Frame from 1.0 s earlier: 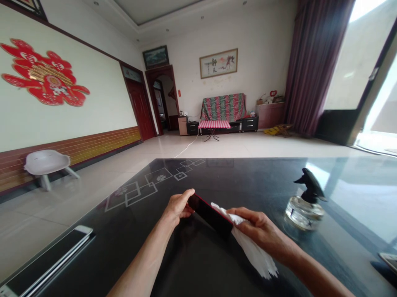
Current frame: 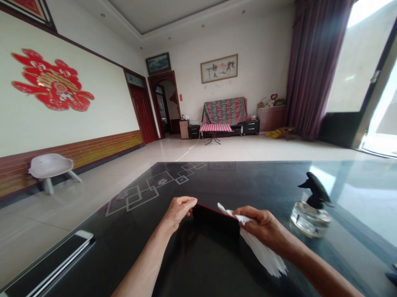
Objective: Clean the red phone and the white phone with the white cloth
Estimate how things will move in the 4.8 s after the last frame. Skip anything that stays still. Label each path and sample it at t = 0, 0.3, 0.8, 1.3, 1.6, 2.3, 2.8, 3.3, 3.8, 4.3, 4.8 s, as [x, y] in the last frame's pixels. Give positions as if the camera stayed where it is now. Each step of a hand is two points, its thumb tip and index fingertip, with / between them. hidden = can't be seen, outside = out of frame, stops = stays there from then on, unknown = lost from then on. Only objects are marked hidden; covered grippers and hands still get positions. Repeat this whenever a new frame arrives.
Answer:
red phone: [216, 220] [216, 217] [213, 218] [211, 215] [212, 217] [212, 215] stops
white cloth: [261, 247] [260, 245] [262, 231] [258, 247] [253, 249] [251, 248] [252, 248] [252, 245] [261, 235] [266, 222] [267, 227]
right hand: [241, 221]/[232, 219] [239, 216]/[233, 215] [260, 212]/[253, 208] [250, 220]/[242, 216] [245, 224]/[240, 221] [248, 226]/[240, 218] [250, 229]/[236, 225] [250, 231]/[236, 230] [256, 205]/[253, 208] [262, 199]/[259, 200] [260, 212]/[257, 212]

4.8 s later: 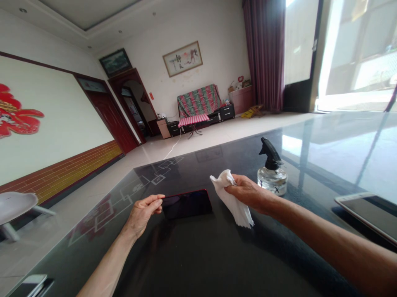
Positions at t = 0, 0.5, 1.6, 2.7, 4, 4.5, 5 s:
white cloth: [233, 201] [236, 203] [222, 208] [228, 223] [227, 213] [221, 213] [222, 215]
right hand: [225, 188]/[223, 190] [228, 187]/[229, 194] [212, 184]/[208, 183] [215, 197]/[209, 198] [219, 189]/[214, 188] [209, 188]/[205, 189] [209, 190]/[205, 191]

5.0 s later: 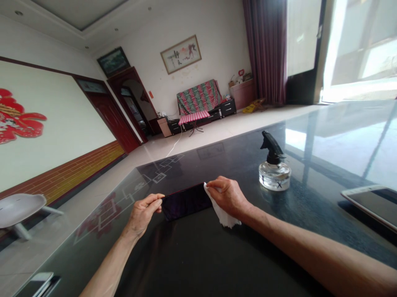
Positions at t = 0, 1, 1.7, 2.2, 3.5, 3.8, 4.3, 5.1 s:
white cloth: [223, 212] [230, 219] [232, 219] [233, 222] [223, 217] [222, 211] [225, 215] [228, 215]
right hand: [210, 187]/[206, 188] [213, 193]/[208, 195] [214, 198]/[208, 201] [212, 202]/[206, 206] [212, 194]/[207, 193] [212, 186]/[207, 184] [213, 191]/[209, 190] [216, 193]/[209, 195]

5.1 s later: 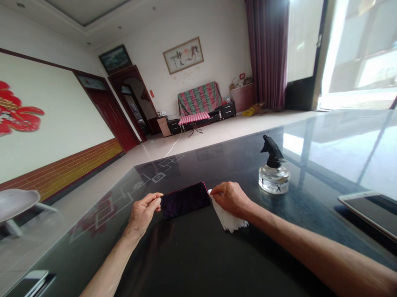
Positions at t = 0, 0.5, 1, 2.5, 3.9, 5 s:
red phone: [185, 200] [185, 201] [185, 200] [186, 201] [193, 220] outside
white cloth: [227, 216] [223, 212] [230, 215] [226, 207] hidden hidden
left hand: [161, 199]/[163, 197] [161, 199]/[163, 196] [161, 200]/[163, 197] [162, 197]/[166, 195] [166, 208]/[170, 205] [363, 177]/[349, 177]
right hand: [215, 194]/[209, 195] [214, 189]/[207, 189] [217, 195]/[212, 194] [215, 185]/[214, 187] unknown

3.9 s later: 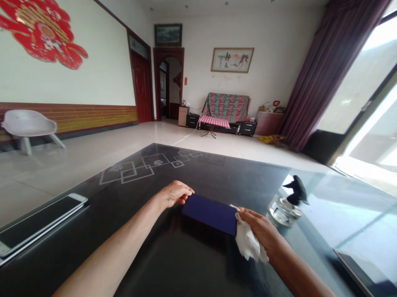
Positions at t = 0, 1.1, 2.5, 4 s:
red phone: [210, 214] outside outside outside
left hand: [191, 195]/[194, 194] [359, 244]/[346, 239] [325, 246]/[325, 242] [330, 255]/[324, 246]

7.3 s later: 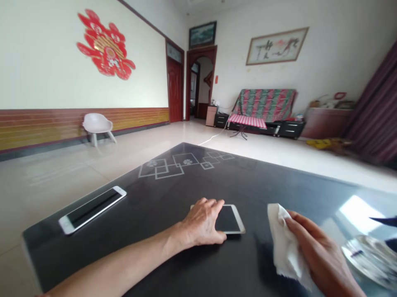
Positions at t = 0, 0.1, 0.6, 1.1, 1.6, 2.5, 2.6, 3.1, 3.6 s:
white cloth: hidden [295, 247] [302, 247] [305, 251] [275, 247] [290, 233] [291, 234] [278, 242] [279, 250]
white phone: [220, 219] [232, 224] [265, 237] [268, 234] stops
left hand: [222, 238]/[226, 203] [235, 244]/[238, 207] [268, 261]/[263, 223] [260, 216]/[259, 206] [264, 213]/[265, 216] [260, 203]/[252, 197] [264, 206]/[256, 201] [269, 214]/[268, 222] [258, 203]/[255, 205]

